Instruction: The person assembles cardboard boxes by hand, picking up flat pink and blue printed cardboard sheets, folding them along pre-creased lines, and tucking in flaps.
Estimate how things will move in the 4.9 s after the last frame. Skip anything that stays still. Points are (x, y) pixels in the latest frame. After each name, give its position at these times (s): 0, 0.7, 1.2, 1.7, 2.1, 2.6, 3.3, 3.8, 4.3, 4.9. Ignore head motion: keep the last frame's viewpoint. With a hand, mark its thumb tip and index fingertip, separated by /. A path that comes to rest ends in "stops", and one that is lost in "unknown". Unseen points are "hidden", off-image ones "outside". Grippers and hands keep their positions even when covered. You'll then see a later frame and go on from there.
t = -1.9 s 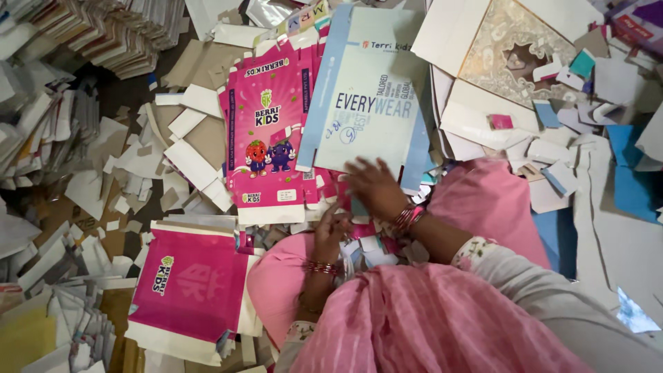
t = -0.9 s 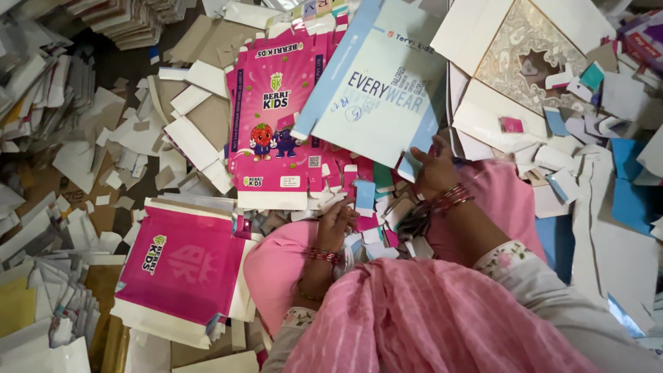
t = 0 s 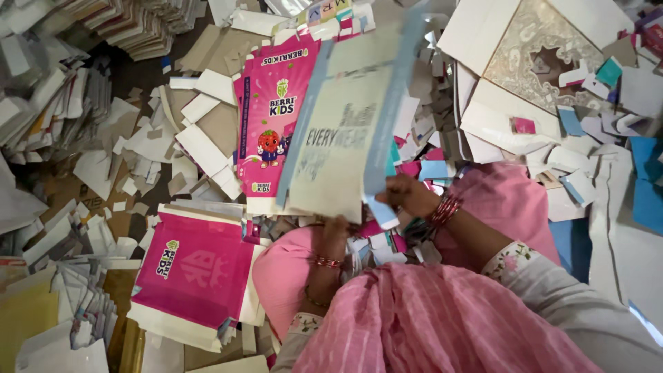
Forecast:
light blue Terri Kidz cardboard box sheet: (344, 126) (306, 145) (315, 146) (312, 155) (311, 160) (311, 160) (301, 164) (295, 169) (318, 158) (312, 144)
left hand: (342, 211)/(346, 201) (358, 217)/(356, 208) (363, 214)/(361, 220) (359, 215)/(365, 220) (358, 219)/(362, 223) (355, 218)/(359, 225) (362, 210)/(376, 213) (364, 211)/(366, 219) (370, 224)/(372, 226) (315, 215)/(320, 219)
right hand: (377, 198)/(373, 199) (367, 213)/(358, 206) (365, 203)/(359, 202) (357, 212)/(354, 220) (360, 219)/(364, 228) (352, 220)/(353, 232) (358, 228)/(353, 231) (357, 231)/(361, 239) (376, 244)/(380, 242) (407, 203)/(400, 200)

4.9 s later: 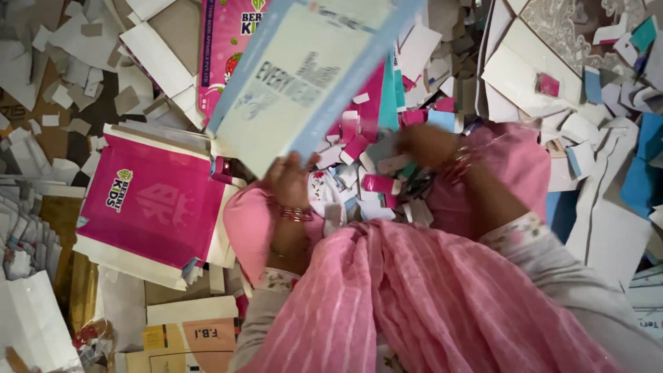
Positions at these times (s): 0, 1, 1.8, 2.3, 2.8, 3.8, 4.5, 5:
light blue Terri Kidz cardboard box sheet: (302, 75) (299, 78) (308, 95) (309, 104) (296, 108) (267, 108) (310, 85) (314, 88)
left hand: (302, 160)/(307, 164) (252, 158)/(260, 145) (308, 159)/(315, 146) (348, 166)/(348, 168) (356, 166)/(358, 166) (329, 159)/(331, 153) (283, 166)/(286, 157) (273, 171)/(284, 148)
right hand: (405, 153)/(397, 149) (539, 65)/(562, 43) (390, 150)/(384, 146) (373, 172)/(362, 166) (363, 178)/(355, 165) (388, 144)/(393, 133) (423, 96)/(422, 87) (424, 110)/(421, 108)

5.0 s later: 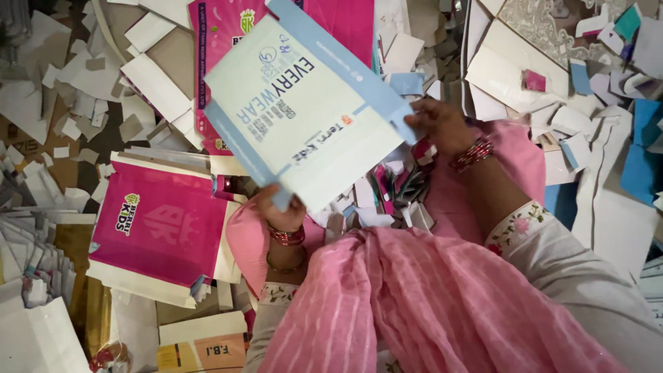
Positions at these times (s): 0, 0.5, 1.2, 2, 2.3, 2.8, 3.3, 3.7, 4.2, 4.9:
light blue Terri Kidz cardboard box sheet: (302, 106) (291, 97) (283, 120) (269, 129) (308, 108) (294, 99) (273, 92) (280, 97) (294, 113) (304, 101)
small blue cardboard tab with tape: hidden hidden hidden hidden hidden (423, 128) (507, 80) hidden hidden hidden
left hand: (268, 188)/(278, 165) (350, 188)/(346, 170) (349, 180)/(346, 173) (334, 186)/(344, 181) (338, 188)/(351, 184) (299, 184)/(301, 178) (238, 183)/(246, 165) (252, 176)/(253, 163) (243, 179)/(255, 157) (346, 178)/(345, 171)
right hand: (410, 120)/(407, 118) (358, 163)/(348, 148) (348, 184)/(345, 189) (350, 199)/(363, 207) (359, 213)/(368, 216) (426, 139)/(424, 136) (523, 61)/(507, 67) (461, 83)/(469, 67) (384, 139)/(393, 126) (352, 189)/(372, 187)

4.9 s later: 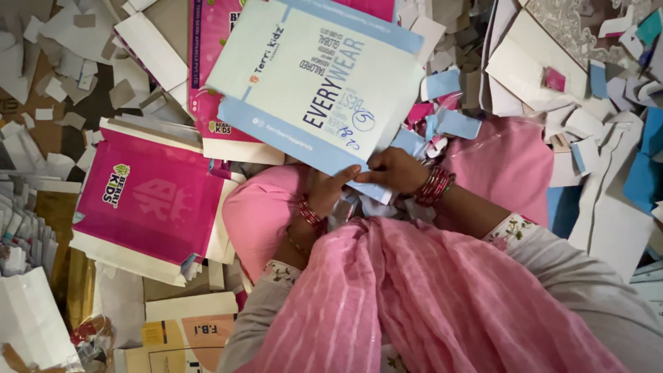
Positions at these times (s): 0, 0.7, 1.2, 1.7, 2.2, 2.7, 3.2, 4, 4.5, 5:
light blue Terri Kidz cardboard box sheet: (316, 83) (310, 79) (311, 82) (309, 74) (284, 76) (301, 73) (336, 76) (342, 68) (339, 67) (333, 68)
left hand: (355, 167)/(354, 159) (349, 158)/(352, 158) (350, 160)/(351, 161) (346, 163)/(345, 161) (297, 150)/(299, 134) (302, 146)/(318, 134) (333, 160)/(340, 153) (301, 154)/(313, 134) (322, 153)/(314, 143) (321, 153)/(316, 145)
right hand: (360, 179)/(381, 178) (352, 187)/(363, 173) (361, 200)/(363, 194) (359, 200)/(354, 194) (398, 127)/(398, 116) (376, 139)/(369, 119) (399, 130)/(386, 106) (444, 84)/(407, 106) (420, 103)/(433, 92) (428, 109)/(445, 69)

